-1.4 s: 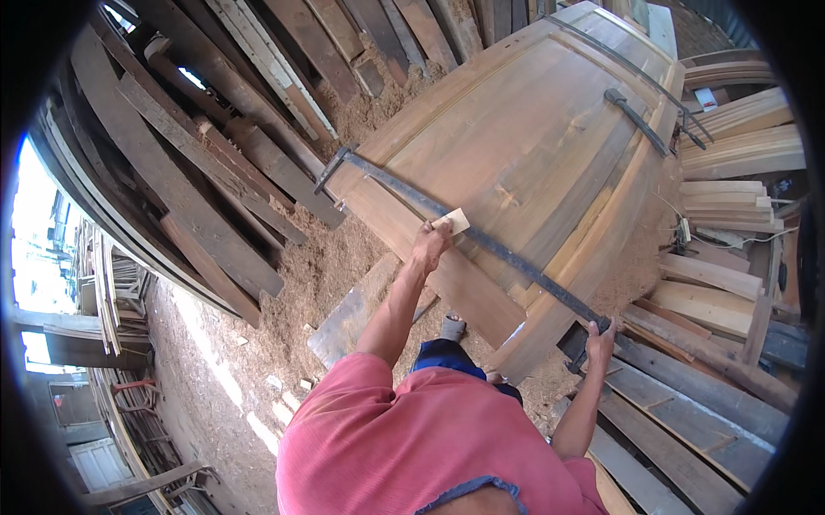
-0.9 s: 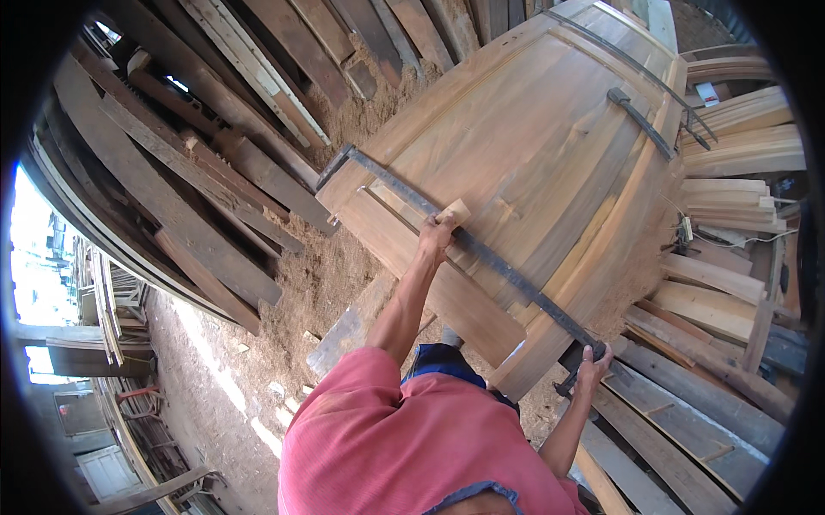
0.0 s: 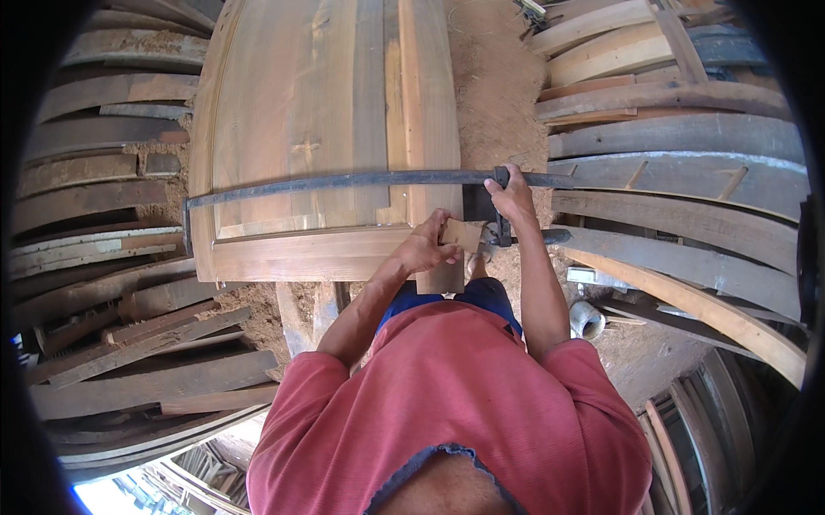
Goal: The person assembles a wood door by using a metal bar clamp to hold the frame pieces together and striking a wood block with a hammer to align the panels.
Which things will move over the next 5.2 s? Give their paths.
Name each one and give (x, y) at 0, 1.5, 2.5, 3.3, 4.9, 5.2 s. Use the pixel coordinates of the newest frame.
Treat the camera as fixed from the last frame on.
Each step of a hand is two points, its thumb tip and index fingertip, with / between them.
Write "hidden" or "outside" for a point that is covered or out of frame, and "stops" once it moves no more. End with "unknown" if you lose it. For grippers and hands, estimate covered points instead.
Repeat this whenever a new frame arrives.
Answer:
long metal bar clamp: (380, 178) (399, 176) (402, 177) (405, 177) (345, 192) (359, 188)
left hand: (458, 247)/(455, 219) (464, 243)/(467, 223) (460, 256)/(465, 213) (469, 264)/(471, 220) (193, 237)/(190, 243) (191, 230)/(190, 237)
right hand: (489, 182)/(506, 169) (477, 177)/(492, 161) (474, 179)/(490, 160) (475, 183)/(489, 166) (466, 183)/(506, 168) (471, 184)/(505, 169)

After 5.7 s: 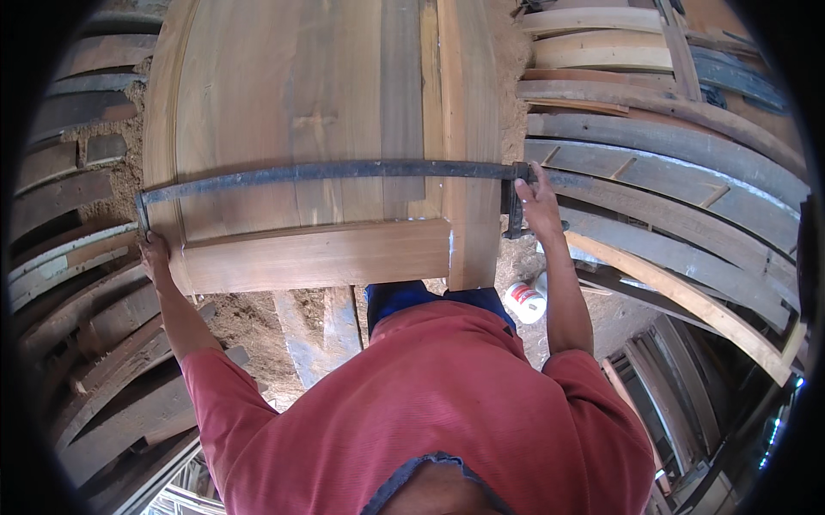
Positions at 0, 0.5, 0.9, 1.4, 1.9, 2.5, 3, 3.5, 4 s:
long metal bar clamp: (361, 169) (388, 162) (401, 158) (405, 155) (401, 155) (401, 156) (399, 157) (383, 161) (394, 159)
left hand: (149, 230)/(145, 238) (319, 256)/(354, 248) (494, 252)/(489, 241) (480, 232)/(473, 225) (476, 237)/(468, 220) (409, 299)/(421, 281) (403, 258)/(405, 260) (413, 249)/(406, 252) (419, 248)/(408, 254)
right hand: (520, 184)/(538, 163) (542, 236)/(543, 219) (531, 233)/(526, 212) (528, 226)/(524, 211) (525, 230)/(526, 213) (529, 228)/(528, 211) (530, 232)/(524, 207) (525, 232)/(521, 216) (528, 236)/(527, 227)

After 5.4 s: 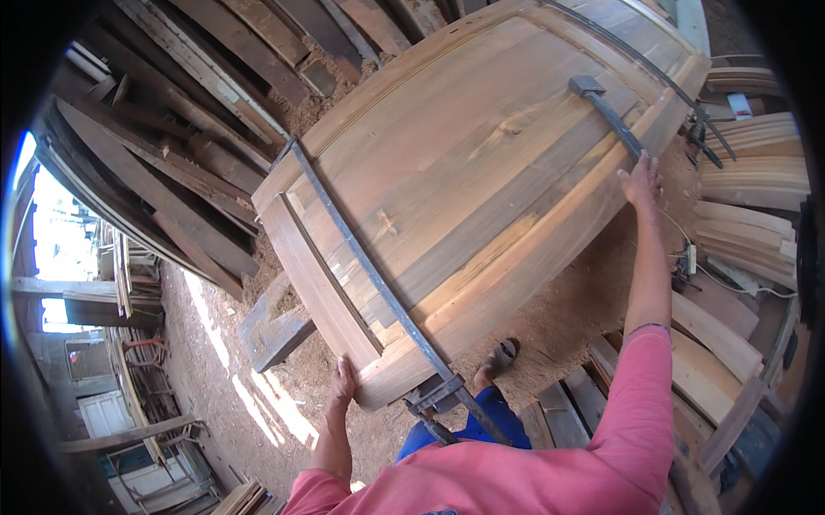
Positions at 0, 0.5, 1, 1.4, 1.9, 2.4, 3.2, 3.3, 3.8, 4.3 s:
long metal bar clamp: (384, 291) (384, 291) (384, 291) (384, 291) (384, 291) (384, 291) (384, 291) (384, 291) (418, 281) (418, 288)
dark square-headed hammer: (611, 117) (598, 124) (557, 201) (367, 432) (380, 401) (357, 449) (363, 388) (361, 378) (354, 382) (354, 382)
left hand: (341, 358)/(347, 358) (342, 360)/(348, 366) (349, 352)/(357, 354) (369, 366)/(379, 359) (379, 367)/(384, 358) (380, 368)/(381, 363) (378, 368)/(378, 364) (376, 370)/(378, 365) (371, 367)/(374, 369) (364, 366)/(368, 370)
right hand: (620, 172)/(643, 149) (610, 173)/(622, 166) (570, 231)/(572, 233) (376, 435)/(392, 404) (396, 422)/(411, 415) (353, 437)/(369, 430) (359, 397)/(369, 393) (361, 387)/(375, 378) (456, 426)/(463, 418) (445, 428)/(455, 417)

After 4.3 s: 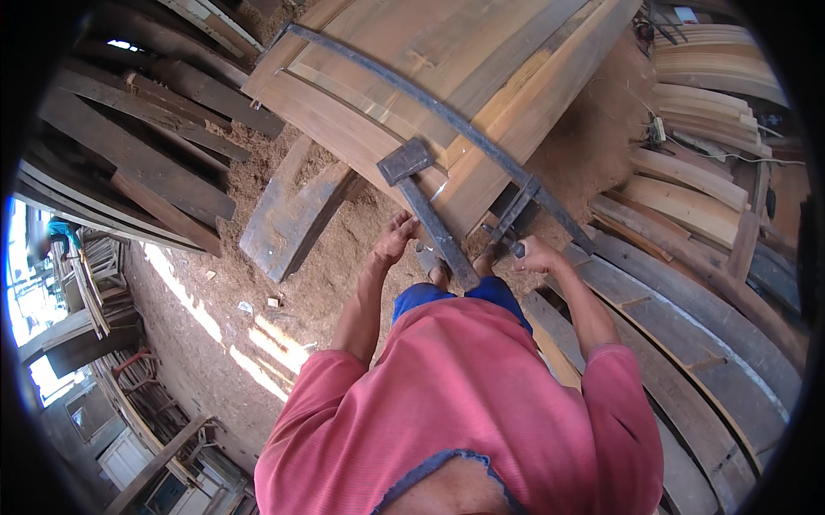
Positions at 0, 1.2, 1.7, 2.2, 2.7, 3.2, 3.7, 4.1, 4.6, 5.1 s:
long metal bar clamp: (458, 122) (436, 121) (446, 136) (451, 145) (443, 144) (443, 147) (454, 94) stops
dark square-headed hammer: (427, 212) (427, 212) (427, 212) (427, 212) (427, 212) (427, 212) (429, 205) (459, 260) (516, 375) (426, 314)
left hand: (417, 216)/(419, 223) (387, 200)/(396, 215) (379, 201)/(391, 208) (374, 207)/(392, 203) (374, 206)/(396, 203) (375, 202)/(392, 196) (391, 191)/(409, 192) (377, 214)/(369, 192) (409, 199)/(438, 185) (411, 206)/(442, 196)
right hand: (518, 266)/(522, 253) (517, 267)/(520, 253) (513, 270)/(521, 248) (516, 275)/(517, 268) (515, 267)/(519, 253) (513, 271)/(511, 255) (446, 256)/(464, 234) (454, 321)/(472, 310) (554, 351)/(550, 350) (444, 294)/(437, 298)

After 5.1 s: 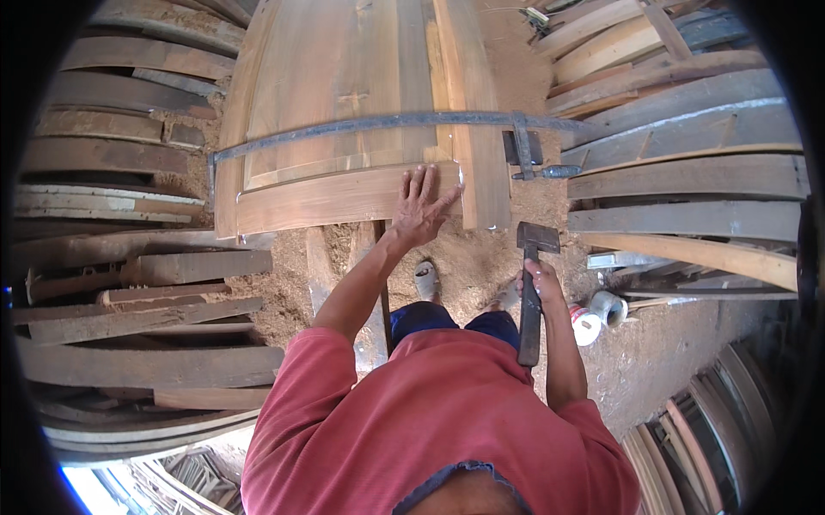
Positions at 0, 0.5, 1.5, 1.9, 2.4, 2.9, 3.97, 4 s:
dark square-headed hammer: (531, 286) (490, 356) (458, 321) (417, 338) (417, 348) (381, 364) (360, 367) (359, 368)
left hand: (445, 217)/(463, 187) (407, 182)/(413, 164) (348, 293)/(322, 276) (343, 338)/(322, 332) (343, 344)/(338, 330) (267, 309)/(260, 293) (241, 206)/(258, 189) (240, 209)/(257, 191)
right hand: (526, 261)/(523, 270) (500, 328)/(491, 333) (446, 291)/(450, 304) (394, 328)/(399, 328) (403, 331)/(411, 328) (383, 338)/(391, 341) (366, 343)/(376, 348) (364, 343)/(374, 348)

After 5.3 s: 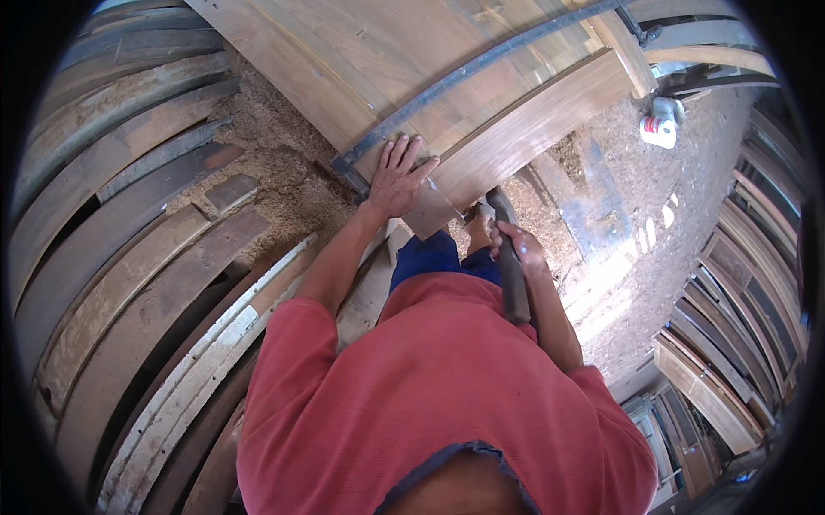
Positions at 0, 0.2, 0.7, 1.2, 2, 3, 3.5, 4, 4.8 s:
dark square-headed hammer: (509, 255) (543, 278) (514, 261) (493, 252) (615, 305) (615, 180) (598, 148) (599, 191) (508, 228)
left hand: (419, 178)/(434, 158) (419, 180)/(434, 159) (419, 179)/(433, 157) (418, 179)/(425, 149) (524, 120)/(521, 85) (520, 119)/(523, 90) (520, 115)/(525, 87) (516, 114)/(521, 84) (466, 150)/(472, 118)
right hand: (503, 218)/(499, 227) (543, 250)/(537, 258) (506, 225)/(496, 231) (486, 222)/(484, 233) (631, 289)/(625, 280) (617, 160)/(611, 161) (602, 133)/(599, 137) (604, 180)/(595, 179) (517, 205)/(507, 208)

